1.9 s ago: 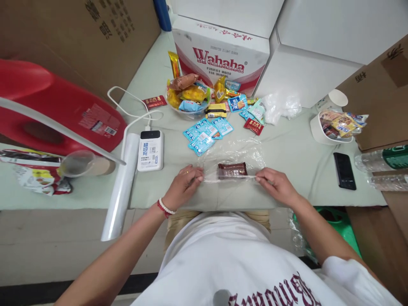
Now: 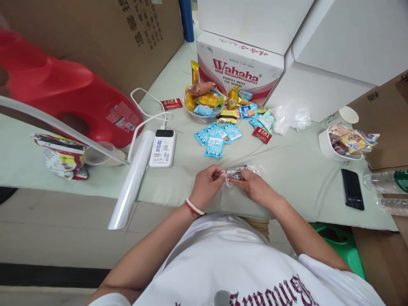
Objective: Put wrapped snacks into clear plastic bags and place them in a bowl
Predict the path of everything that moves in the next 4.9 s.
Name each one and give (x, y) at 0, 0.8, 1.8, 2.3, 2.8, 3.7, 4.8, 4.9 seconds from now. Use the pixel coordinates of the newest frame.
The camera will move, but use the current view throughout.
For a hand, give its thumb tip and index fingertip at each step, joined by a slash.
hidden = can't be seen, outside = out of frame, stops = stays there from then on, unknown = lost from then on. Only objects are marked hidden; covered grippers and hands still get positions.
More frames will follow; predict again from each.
dark brown snack bar: (235, 174) (238, 171) (378, 118) (352, 130) hidden hidden hidden hidden
clear plastic wrap sheet: (233, 176) (238, 172) (378, 117) (352, 129) hidden hidden hidden hidden
clear plastic bowl: (204, 107) (204, 107) (204, 107) (204, 107) (204, 107) (205, 104) (288, 146) (285, 172)
bunch of assorted snack packets: (203, 98) (203, 98) (203, 98) (203, 98) (203, 98) (203, 97) (227, 110) (227, 110)
left hand: (225, 174)/(225, 177) (237, 175)/(235, 175) (204, 197)/(209, 193) (205, 193)/(211, 192) (205, 194)/(211, 192) (207, 119)/(208, 118) unknown
right hand: (240, 183)/(228, 184) (246, 177)/(239, 176) outside/(382, 115) (348, 122)/(350, 127) (337, 119)/(349, 119) (284, 160)/(280, 156) (305, 179)/(299, 169) (309, 187)/(301, 182)

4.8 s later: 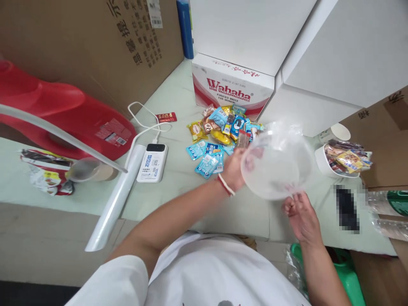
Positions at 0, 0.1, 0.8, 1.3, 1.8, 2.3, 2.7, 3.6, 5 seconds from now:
clear plastic bowl: (278, 165) (274, 192) (308, 166) stops
clear plastic wrap sheet: hidden hidden hidden (275, 153) (241, 184) (237, 191) (246, 190) (240, 181) (240, 188)
folded clear plastic piece: hidden hidden hidden hidden (224, 177) (206, 170) stops
crumpled wad of plastic wrap: (284, 133) (284, 133) (284, 133) (284, 133) (284, 133) (284, 133) (284, 133) (284, 133) (273, 123)
right hand: (295, 201)/(289, 188) (297, 211)/(291, 204) (299, 156)/(299, 153) (270, 161)/(272, 166) (250, 191)/(250, 196) (246, 196)/(243, 198) (249, 193)/(247, 198) (252, 179)/(252, 184) (273, 119)/(275, 127)

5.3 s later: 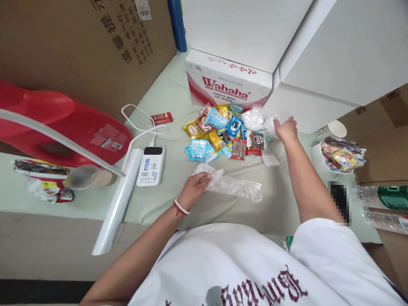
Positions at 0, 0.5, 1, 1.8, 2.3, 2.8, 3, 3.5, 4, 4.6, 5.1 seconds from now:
clear plastic wrap sheet: (237, 187) (227, 182) (235, 195) (234, 199) (234, 211) (230, 192) (234, 188) (237, 189) (236, 189) (238, 184) (238, 184)
folded clear plastic piece: (208, 173) (206, 171) (210, 174) (207, 173) (207, 174) (210, 174) (210, 174) (210, 173) (210, 173) (223, 163) (224, 160)
left hand: (213, 174)/(210, 183) (214, 168)/(216, 184) (203, 172)/(198, 172) (231, 189)/(227, 192) (228, 192)/(226, 192) (203, 183)/(199, 184) (236, 230)/(232, 221) (231, 208)/(233, 211) (230, 207)/(231, 210) (232, 201)/(232, 204) (235, 209)/(232, 209)
right hand: (275, 118)/(286, 119) (228, 191)/(228, 185) (247, 184)/(249, 188) (246, 191)/(248, 186) (246, 185)/(239, 185) (243, 186)/(247, 188) (245, 182)/(249, 185) (260, 189)/(257, 192) (240, 208)/(240, 209) stops

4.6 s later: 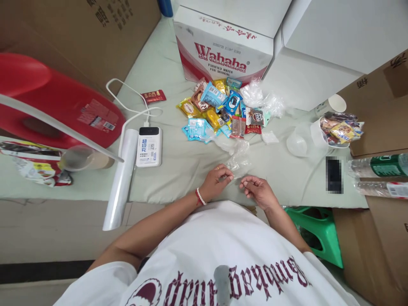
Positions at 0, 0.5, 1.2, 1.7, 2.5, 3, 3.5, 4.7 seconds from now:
clear plastic wrap sheet: (238, 161) (238, 160) (241, 161) (242, 160) (241, 163) (241, 165) (235, 171) (228, 178)
folded clear plastic piece: (222, 141) (223, 138) (222, 132) (222, 131) (222, 130) (223, 132) stops
left hand: (233, 177)/(233, 180) (236, 183)/(234, 184) (237, 178)/(236, 180) (239, 180)/(237, 183) (235, 183)/(240, 176) (237, 184)/(237, 182) (217, 175)/(214, 176) (205, 156)/(205, 161)
right hand: (243, 182)/(242, 182) (241, 181)/(240, 183) (241, 181)/(240, 184) (240, 181)/(239, 184) (238, 186)/(240, 182) (238, 187)/(237, 185) (250, 193)/(249, 193) (256, 175)/(254, 177)

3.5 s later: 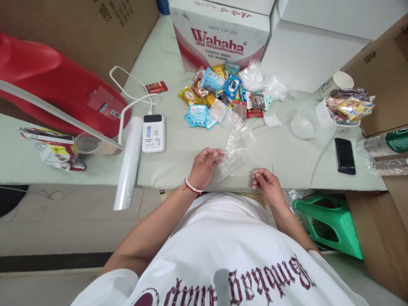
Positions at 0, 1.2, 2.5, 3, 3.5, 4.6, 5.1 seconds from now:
clear plastic wrap sheet: (237, 151) (231, 159) (238, 156) (238, 156) (238, 156) (235, 163) (232, 161)
brown and red snack packet: (256, 101) (256, 101) (255, 103) (237, 108) (268, 99) (236, 150) (236, 150)
left hand: (219, 153)/(216, 156) (207, 137)/(207, 144) (215, 163)/(215, 146) (215, 162)/(215, 146) (216, 163)/(213, 144) (209, 171)/(223, 164) (202, 186)/(205, 183)
right hand: (254, 172)/(254, 175) (259, 154)/(258, 159) (256, 115)/(253, 98) (229, 110)/(243, 106) (259, 103)/(271, 92) (253, 162)/(250, 149) (254, 190)/(250, 182)

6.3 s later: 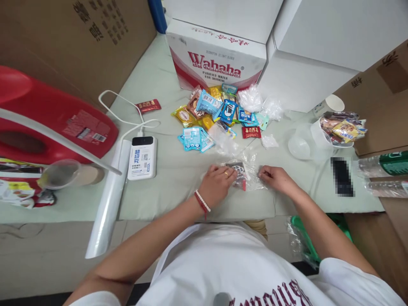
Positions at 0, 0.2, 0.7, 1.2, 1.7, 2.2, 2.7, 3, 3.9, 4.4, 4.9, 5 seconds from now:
clear plastic wrap sheet: (242, 173) (245, 173) (241, 172) (232, 176) (227, 176) (226, 175) (237, 179) (236, 179) (223, 174) (264, 165) (298, 147) (295, 146)
folded clear plastic piece: (221, 137) (226, 130) (248, 127) (248, 132) stops
brown and red snack packet: (237, 173) (237, 172) (236, 173) (232, 176) (231, 175) (230, 175) (237, 179) (236, 179) (223, 174) (264, 165) (298, 147) (295, 146)
left hand: (230, 180)/(240, 177) (229, 175)/(236, 171) (227, 170)/(231, 163) (219, 168)/(222, 146) (215, 171)/(215, 164) (215, 167)/(204, 158) (233, 176)/(234, 180) (237, 180)/(239, 178) (212, 170)/(217, 168) (219, 185)/(219, 180) (196, 195)/(200, 195) (196, 198)/(200, 197)
right hand: (260, 174)/(262, 179) (265, 164)/(266, 166) (242, 154)/(241, 152) (242, 188)/(228, 186) (242, 189)/(229, 188) (242, 189)/(228, 189) (239, 190)/(228, 194) (250, 184)/(245, 177) (225, 176)/(226, 172) (270, 169)/(273, 157) (301, 137)/(301, 141) (303, 138)/(303, 141)

